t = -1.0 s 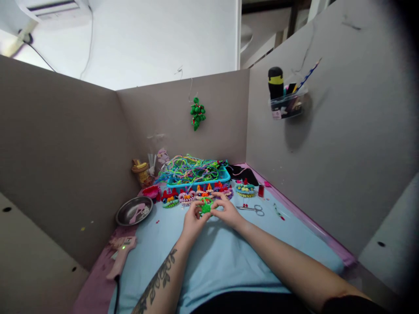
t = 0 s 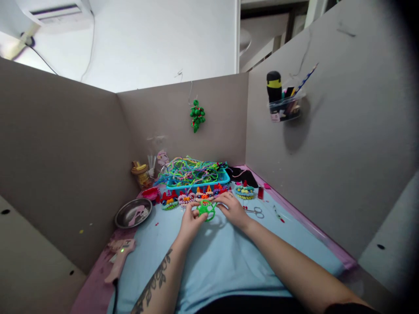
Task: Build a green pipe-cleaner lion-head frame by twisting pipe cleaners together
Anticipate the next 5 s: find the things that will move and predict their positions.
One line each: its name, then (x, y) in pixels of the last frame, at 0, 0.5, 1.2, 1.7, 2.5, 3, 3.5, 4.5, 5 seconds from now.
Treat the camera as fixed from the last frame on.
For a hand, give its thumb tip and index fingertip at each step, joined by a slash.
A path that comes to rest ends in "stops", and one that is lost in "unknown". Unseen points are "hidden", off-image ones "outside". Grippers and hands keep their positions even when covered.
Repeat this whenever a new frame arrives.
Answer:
right hand: (219, 204)/(213, 203) (216, 207)/(214, 207) (210, 218)/(207, 206) (212, 214)/(212, 211) (213, 210)/(210, 212) (211, 212)/(209, 211) (212, 216)/(212, 217) (215, 207)/(214, 209) (213, 213)/(212, 208)

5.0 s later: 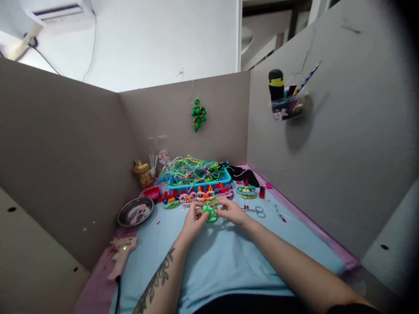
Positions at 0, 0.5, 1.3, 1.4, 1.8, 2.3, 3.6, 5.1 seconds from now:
right hand: (214, 212)/(213, 207) (214, 214)/(214, 213) (213, 210)/(214, 209) (212, 210)/(214, 210) (214, 207)/(215, 208) (216, 204)/(218, 210) (217, 210)/(213, 211) (213, 218)/(212, 210)

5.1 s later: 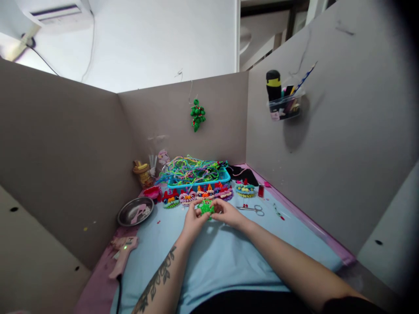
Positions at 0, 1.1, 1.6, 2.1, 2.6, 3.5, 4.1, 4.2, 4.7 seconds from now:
left hand: (211, 212)/(203, 203) (208, 209)/(199, 201) (206, 207)/(197, 201) (208, 209)/(199, 201) (211, 213)/(202, 203) (210, 212)/(205, 204) (211, 213)/(206, 205) (211, 214)/(206, 206) (204, 207)/(197, 201)

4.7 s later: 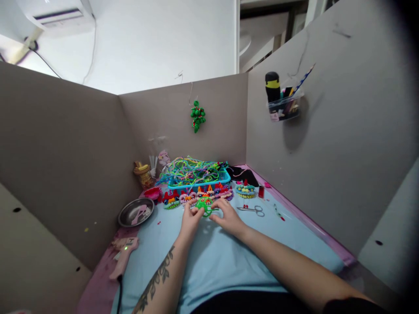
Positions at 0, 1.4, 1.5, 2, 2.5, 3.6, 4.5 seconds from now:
left hand: (204, 208)/(197, 201) (213, 217)/(207, 208) (213, 217)/(208, 207) (209, 213)/(202, 200) (209, 210)/(200, 199) (214, 216)/(201, 200) (204, 208)/(195, 202)
right hand: (211, 215)/(211, 210) (213, 212)/(215, 213) (213, 212)/(215, 215) (216, 203)/(215, 205) (213, 208)/(213, 208) (212, 207)/(212, 212) (216, 207)/(210, 204)

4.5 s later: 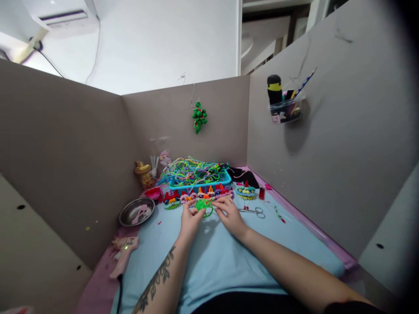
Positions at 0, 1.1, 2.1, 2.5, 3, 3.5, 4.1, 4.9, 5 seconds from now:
green pipe-cleaner frame: (204, 207) (208, 208) (211, 215) (212, 213) stops
left hand: (205, 208)/(196, 202) (210, 212)/(202, 203) (215, 219)/(210, 207) (215, 220)/(210, 207) (213, 216)/(206, 202) stops
right hand: (217, 208)/(210, 204) (214, 213)/(214, 214) (218, 208)/(217, 209) (217, 207)/(218, 210) (216, 205)/(217, 211) (213, 210)/(215, 216) (214, 208)/(214, 212) (215, 204)/(212, 211) (217, 203)/(211, 209)

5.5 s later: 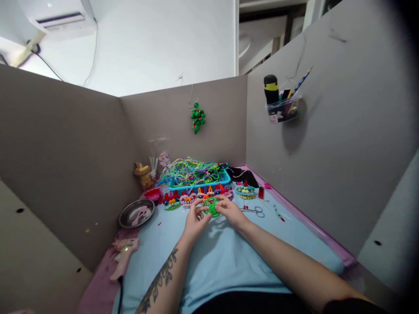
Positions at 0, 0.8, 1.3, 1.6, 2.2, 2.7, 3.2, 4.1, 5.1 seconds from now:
left hand: (211, 214)/(203, 202) (210, 212)/(202, 203) (208, 213)/(204, 203) (208, 214)/(204, 202) (209, 214)/(203, 203) (205, 212)/(201, 203) (204, 210)/(199, 203) (201, 209)/(195, 203) (206, 212)/(201, 204)
right hand: (214, 206)/(216, 211) (213, 210)/(215, 214) (216, 207)/(215, 210) (215, 209)/(216, 214) (212, 211)/(215, 216) (217, 202)/(213, 205) (217, 200)/(213, 203) (212, 203)/(208, 195) (214, 207)/(214, 210)

